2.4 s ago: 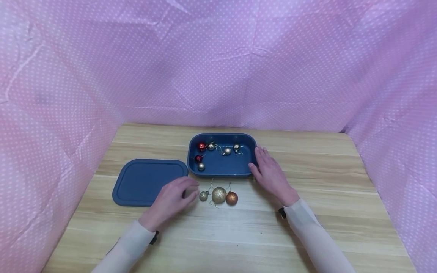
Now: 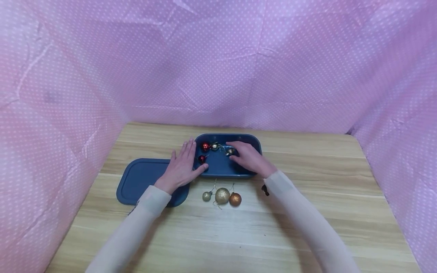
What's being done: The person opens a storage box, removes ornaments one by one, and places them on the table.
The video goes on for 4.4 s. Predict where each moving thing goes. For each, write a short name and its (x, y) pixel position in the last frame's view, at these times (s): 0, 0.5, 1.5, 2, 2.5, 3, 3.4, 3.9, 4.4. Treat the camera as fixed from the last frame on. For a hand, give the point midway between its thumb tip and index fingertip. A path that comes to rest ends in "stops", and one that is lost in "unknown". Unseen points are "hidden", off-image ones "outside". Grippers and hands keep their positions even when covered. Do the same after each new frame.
small matte champagne ornament: (231, 152) (231, 152) (234, 153) (243, 160) (251, 169) (255, 178) (258, 185) (257, 192) (254, 197)
right hand: (226, 150) (227, 151) (232, 152) (242, 161) (249, 171) (254, 181) (258, 188) (257, 196) (255, 199)

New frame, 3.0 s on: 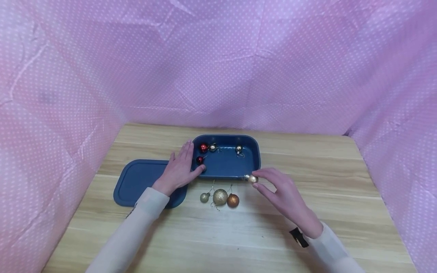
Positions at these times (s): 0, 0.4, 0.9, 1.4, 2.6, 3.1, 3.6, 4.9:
small matte champagne ornament: (253, 179) (256, 186) (255, 193) (252, 198) (249, 201) stops
right hand: (252, 182) (256, 189) (255, 197) (252, 200) (246, 203) (248, 201) (253, 184) (231, 148)

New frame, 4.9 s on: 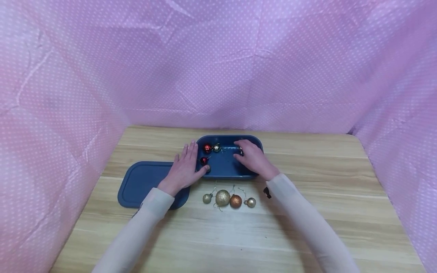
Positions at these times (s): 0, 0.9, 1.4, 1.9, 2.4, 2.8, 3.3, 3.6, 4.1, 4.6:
small shiny gold ornament: (242, 150) hidden hidden (239, 160) (239, 158) (239, 156) (243, 158) (244, 160) (250, 165) (256, 174)
right hand: (233, 149) (233, 154) (233, 155) (234, 161) (234, 159) (235, 156) (240, 160) (242, 162) (248, 166) (255, 176)

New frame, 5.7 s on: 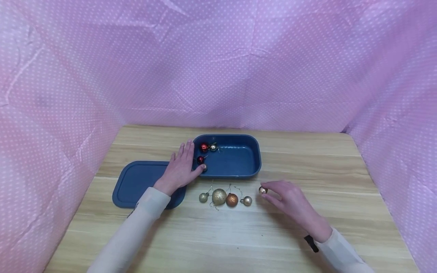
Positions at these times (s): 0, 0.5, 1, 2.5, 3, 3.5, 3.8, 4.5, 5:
small shiny gold ornament: (263, 190) (261, 196) (260, 198) stops
right hand: (261, 194) (259, 199) (257, 201) (263, 183) (260, 164) (255, 158) stops

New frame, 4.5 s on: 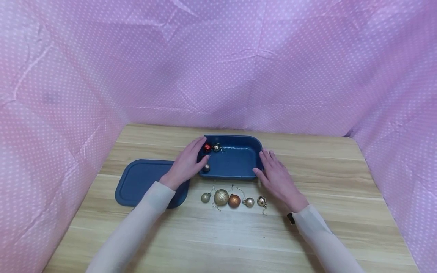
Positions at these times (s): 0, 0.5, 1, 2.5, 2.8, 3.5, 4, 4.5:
small shiny gold ornament: (216, 148) (216, 148) (216, 148) (224, 151) (225, 151) (227, 148) (224, 150) (224, 157)
left hand: (205, 147) (214, 145) (218, 147) (225, 151) (225, 152) (226, 149) (224, 150) (223, 158)

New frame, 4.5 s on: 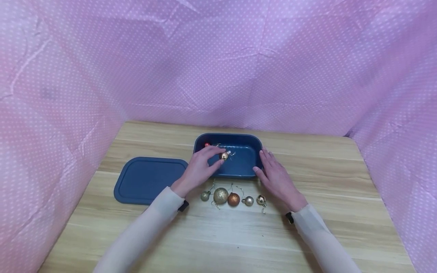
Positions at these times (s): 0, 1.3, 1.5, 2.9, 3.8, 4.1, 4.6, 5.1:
small shiny gold ornament: (224, 156) (225, 183) (222, 186) (210, 207) stops
left hand: (223, 157) (224, 185) (221, 188) (209, 210) (206, 210) (205, 202) (197, 168) (196, 159)

